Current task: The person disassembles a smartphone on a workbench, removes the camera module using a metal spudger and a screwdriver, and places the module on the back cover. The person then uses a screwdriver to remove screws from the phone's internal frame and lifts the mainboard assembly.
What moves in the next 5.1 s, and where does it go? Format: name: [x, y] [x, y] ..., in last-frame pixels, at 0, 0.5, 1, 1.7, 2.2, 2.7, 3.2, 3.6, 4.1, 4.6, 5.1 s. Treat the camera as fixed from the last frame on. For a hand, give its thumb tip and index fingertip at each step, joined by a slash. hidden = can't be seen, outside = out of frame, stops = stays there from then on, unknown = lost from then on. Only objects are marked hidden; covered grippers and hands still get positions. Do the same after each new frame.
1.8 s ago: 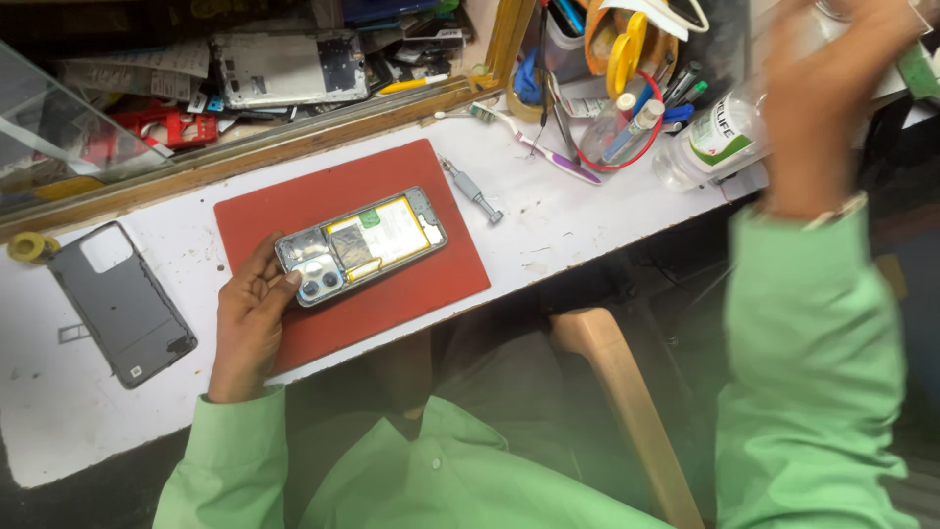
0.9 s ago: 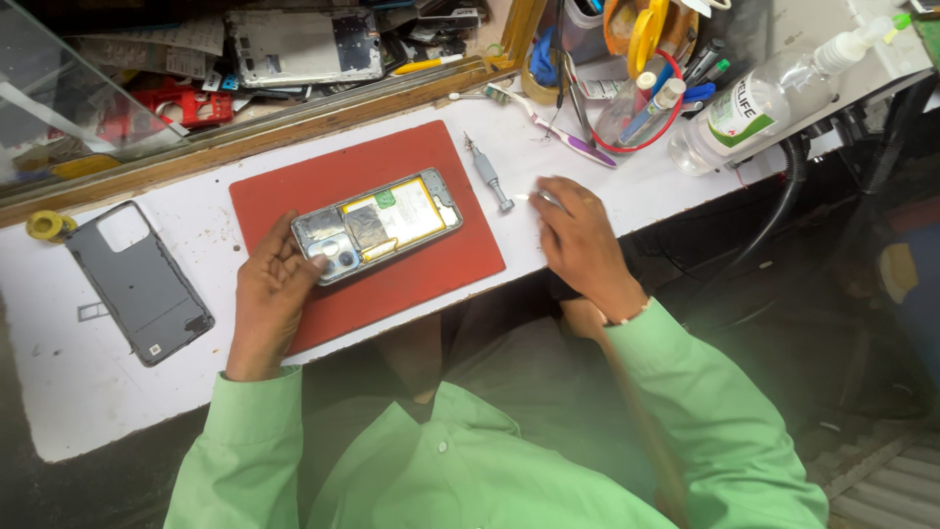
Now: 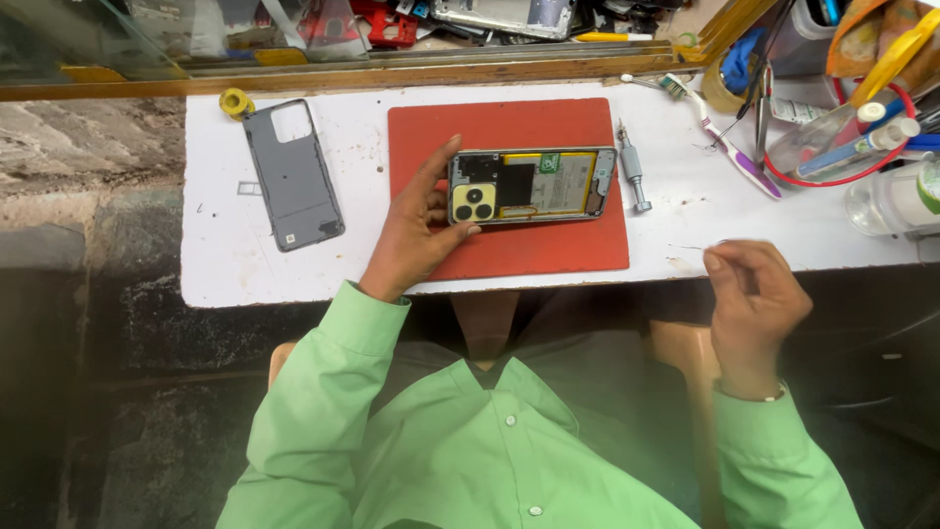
small thin metal blade: [698, 248] [503, 187] hidden hidden hidden hidden [612, 194] [616, 195] [625, 201] [634, 199] [651, 195]
left hand: [476, 229]/[454, 135] [476, 230]/[458, 141] [476, 226]/[456, 137] [478, 224]/[450, 131] [482, 230]/[476, 157] [483, 235]/[484, 185] [482, 236]/[483, 179] [462, 240]/[483, 176] [465, 240]/[481, 177] [467, 242]/[484, 180] [470, 241]/[491, 178]
right hand: [705, 255]/[707, 253] [512, 184]/[512, 177] [517, 173]/[513, 171] [513, 173]/[515, 172] [514, 166]/[515, 165] [539, 169]/[540, 170] [623, 194]/[618, 197] [628, 196]/[622, 195] [641, 201]/[634, 200] [649, 202]/[642, 202] [663, 197]/[660, 197]

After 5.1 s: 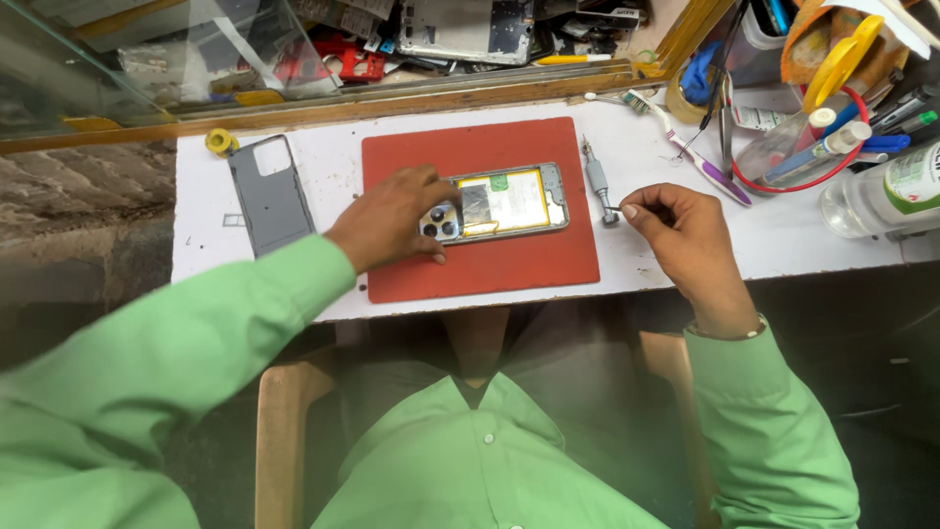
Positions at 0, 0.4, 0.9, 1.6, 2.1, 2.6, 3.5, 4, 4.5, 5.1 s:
opened smartphone: [492, 203] [490, 205] [487, 205] [485, 209] [479, 194] [475, 149] [437, 154] [416, 159] stops
small thin metal blade: [615, 209] [630, 196] [658, 184] [659, 186] hidden hidden hidden [653, 188] hidden hidden
small amber jar with blue top: [693, 88] [693, 88] [693, 88] [693, 88] [693, 88] [693, 88] [693, 88] [695, 86] [654, 102] [640, 131]
left hand: [440, 262]/[458, 200] [434, 258]/[448, 207] [432, 259]/[418, 171] [440, 262]/[412, 193] [427, 247]/[403, 161] [426, 123]/[427, 85] [398, 119]/[394, 94] [371, 130]/[367, 116] [371, 130]/[365, 114] [377, 135]/[368, 113]
right hand: [627, 210]/[624, 210] [637, 200]/[636, 196] [663, 192]/[668, 185] [662, 193]/[667, 189] [480, 262]/[488, 152] [422, 189]/[516, 116] [550, 208]/[572, 178] [664, 116]/[694, 92] [650, 146]/[675, 111] [647, 171]/[661, 137]

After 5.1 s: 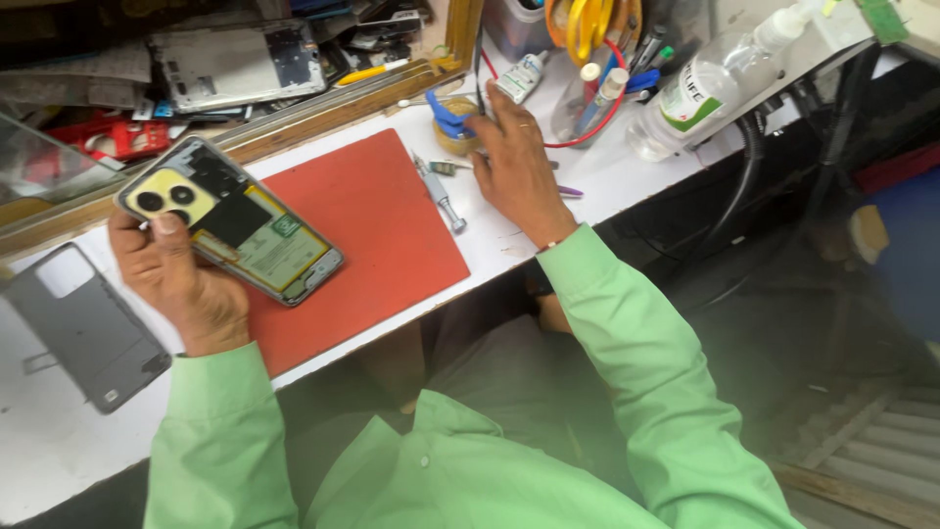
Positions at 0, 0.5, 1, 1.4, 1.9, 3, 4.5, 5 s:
opened smartphone: [232, 222] [309, 233] [319, 219] [323, 220] [324, 223] [300, 242] [297, 246] [282, 248]
grey phone back cover: [85, 326] [85, 326] [83, 329] [107, 332] [70, 296] [154, 358] [132, 355] [142, 375]
left hand: [168, 216]/[150, 194] [241, 210]/[248, 192] [162, 348]/[57, 360] [160, 380]/[109, 362] [59, 360]/[38, 342] [206, 388]/[196, 388] [170, 329]/[111, 336] [251, 275]/[230, 243]
right hand: [477, 159]/[475, 125] [327, 261]/[321, 226] [331, 247]/[326, 227] [333, 247]/[329, 228] [332, 250]/[327, 229] [321, 263]/[311, 230] [321, 267]/[313, 233] [307, 270]/[297, 235]

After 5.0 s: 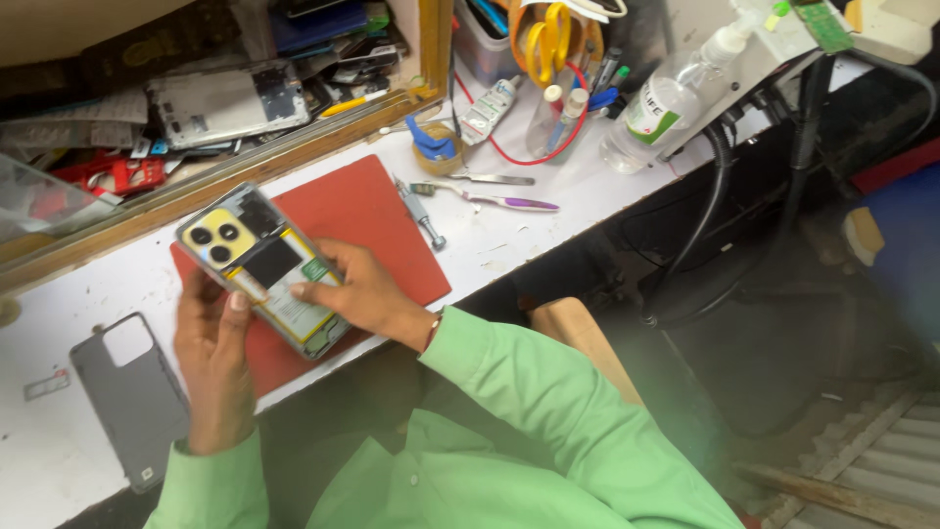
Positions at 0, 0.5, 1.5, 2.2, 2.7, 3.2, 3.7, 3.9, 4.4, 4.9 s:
opened smartphone: [267, 270] [271, 266] [276, 264] [271, 267] [270, 267] [268, 269] [264, 268] [264, 269] [288, 269] [294, 272]
small amber jar with blue top: [436, 147] [436, 147] [436, 147] [436, 147] [436, 147] [478, 150] [469, 144] [471, 143] [476, 142] [482, 141]
clear spray bottle with green label: [660, 113] [660, 113] [660, 113] [571, 91] [617, 87] stops
clear cup with red rim holding tubes: [546, 122] [546, 122] [517, 113] [507, 106] stops
left hand: [236, 297]/[218, 267] [251, 258]/[282, 237] [262, 262]/[288, 240] [256, 264]/[283, 240] [253, 263]/[280, 240] [250, 264]/[280, 240] [246, 265]/[275, 240] [247, 264]/[276, 239] [283, 252]/[280, 242] [341, 338]/[293, 317]
right hand: [292, 290]/[283, 258] [527, 150]/[578, 100] [505, 142]/[584, 87] [538, 140]/[600, 101] [510, 166]/[508, 134] [472, 153]/[459, 134] [462, 160]/[457, 147] [437, 141]/[431, 132] [414, 127]/[408, 120] [396, 299]/[367, 280]

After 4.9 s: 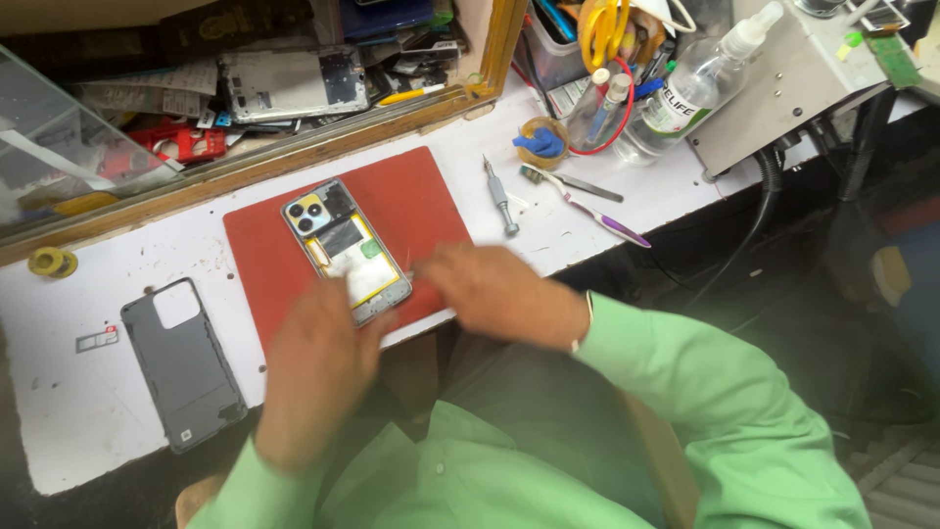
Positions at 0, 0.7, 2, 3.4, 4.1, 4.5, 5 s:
long straight silver tweezers: hidden hidden hidden [368, 397] [434, 338] [440, 327] [442, 317]
left hand: [392, 321]/[347, 297] [400, 520]/[382, 527] [386, 494]/[383, 491] [350, 408]/[345, 390] [363, 365]/[367, 359] [371, 362]/[374, 358] [383, 360]/[371, 353]
right hand: [445, 289]/[420, 267] outside/[490, 517] outside/[501, 525] [382, 418]/[365, 410] [421, 352]/[416, 338] [424, 340]/[423, 325] [430, 331]/[432, 318]

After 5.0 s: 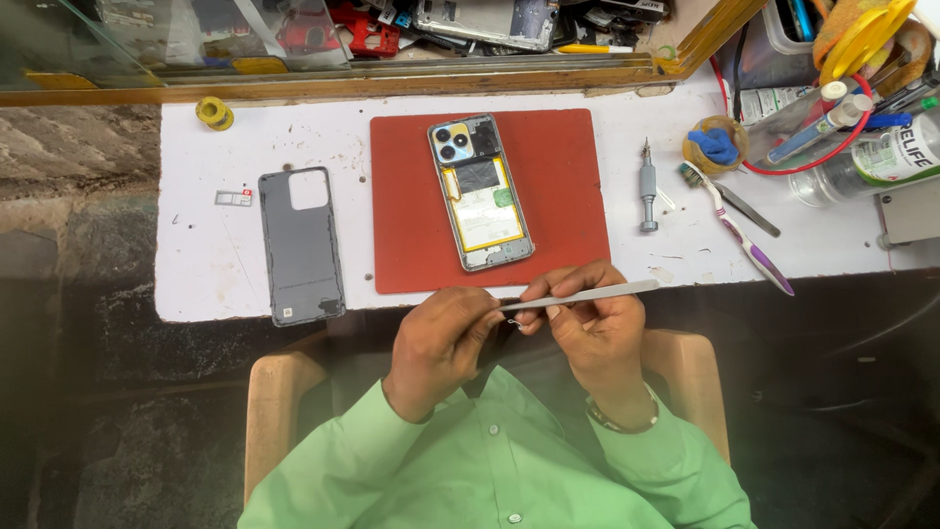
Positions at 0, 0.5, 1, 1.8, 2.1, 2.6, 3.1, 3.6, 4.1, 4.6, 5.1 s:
opened smartphone: [480, 193] [479, 193] [487, 198] [510, 165] [514, 170] [518, 174] [531, 181] stops
long straight silver tweezers: [582, 295] [616, 189] [548, 145] [596, 144] [595, 169] [608, 175] [647, 164] [657, 129] [674, 79] [664, 126] [633, 187]
left hand: [500, 314]/[492, 304] [499, 196]/[410, 115] [501, 191]/[432, 136] [503, 129]/[494, 79] [507, 133]/[502, 81] [507, 147]/[505, 89] [523, 164]/[530, 106] [530, 170]/[537, 111] [535, 173]/[543, 115] [535, 161]/[539, 102] [544, 162]/[550, 98]
right hand: [553, 303]/[561, 290] [594, 194]/[609, 180] [531, 149]/[538, 136] [569, 139]/[583, 125] [566, 153]/[579, 146] [577, 153]/[589, 149] [605, 145]/[616, 141] [612, 127]/[627, 115] [624, 111]/[638, 85] [621, 126]/[635, 114] [590, 153]/[591, 159]

